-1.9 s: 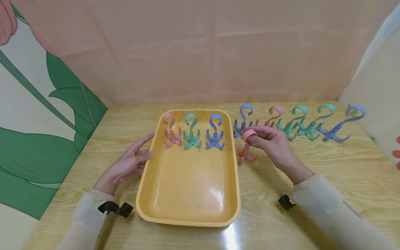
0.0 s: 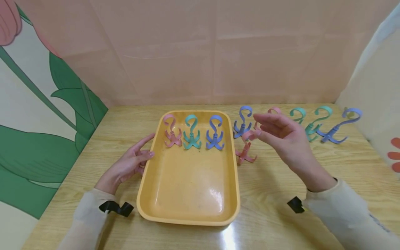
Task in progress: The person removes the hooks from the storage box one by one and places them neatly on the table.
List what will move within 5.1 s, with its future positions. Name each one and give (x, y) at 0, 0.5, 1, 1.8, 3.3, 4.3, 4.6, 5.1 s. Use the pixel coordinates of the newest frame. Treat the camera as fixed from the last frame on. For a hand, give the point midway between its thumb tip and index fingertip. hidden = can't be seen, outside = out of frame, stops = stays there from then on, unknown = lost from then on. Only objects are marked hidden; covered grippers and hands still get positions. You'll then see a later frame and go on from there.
right hand: (263, 125) (245, 120) (223, 115) (216, 117) (213, 126) (210, 126) (208, 127) (217, 128)

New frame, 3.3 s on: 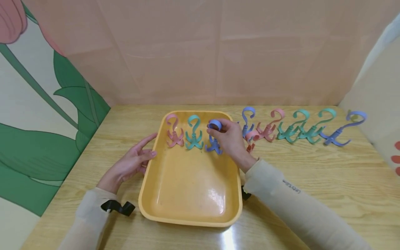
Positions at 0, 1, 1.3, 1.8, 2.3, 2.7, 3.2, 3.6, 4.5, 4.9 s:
blue plastic claw hook: (215, 138) (213, 137) (212, 138) (222, 140) (237, 145) (255, 147) (281, 151) (285, 152) (277, 150) (276, 149)
right hand: (215, 126) (213, 127) (211, 127) (220, 129) (238, 133) (259, 138) (287, 141) (291, 142) (284, 139) (281, 138)

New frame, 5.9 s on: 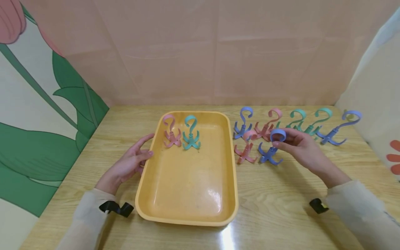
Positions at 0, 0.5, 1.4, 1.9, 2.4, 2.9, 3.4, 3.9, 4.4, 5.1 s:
right hand: (280, 138) (295, 125) (223, 116) (200, 107) (200, 111) (198, 118) (195, 124) (195, 129) (196, 126) (193, 125)

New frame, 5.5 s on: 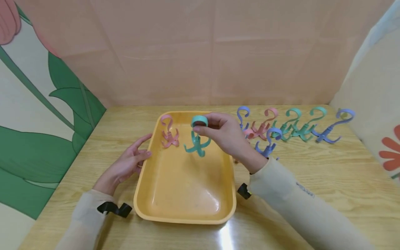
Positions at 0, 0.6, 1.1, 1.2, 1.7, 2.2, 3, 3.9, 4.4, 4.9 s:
green plastic claw hook: (198, 137) (225, 144) (259, 147) (266, 147) (289, 150) (295, 146) (298, 147) (296, 147) (296, 147) (293, 150)
right hand: (202, 127) (232, 134) (270, 136) (277, 137) (301, 139) (309, 136) (312, 137) (308, 138) (309, 139) (315, 131)

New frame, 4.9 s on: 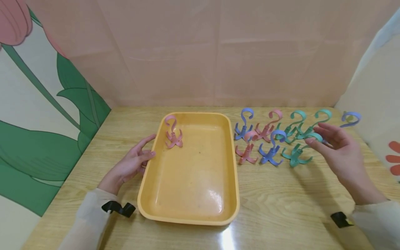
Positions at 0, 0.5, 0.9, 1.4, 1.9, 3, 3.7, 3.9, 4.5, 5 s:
right hand: (320, 133) (313, 130) (282, 129) (239, 124) (204, 115) (181, 119) (177, 120) (176, 121) (175, 126) (175, 128)

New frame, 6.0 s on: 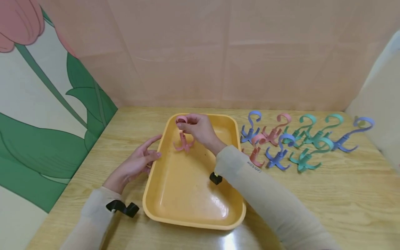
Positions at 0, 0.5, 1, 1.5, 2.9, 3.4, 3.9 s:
pink plastic claw hook: (183, 136) (186, 136) (190, 138) (202, 141) (254, 165) (281, 173) (313, 178)
right hand: (185, 124) (187, 124) (192, 125) (206, 125) (261, 146) (293, 155) (331, 161)

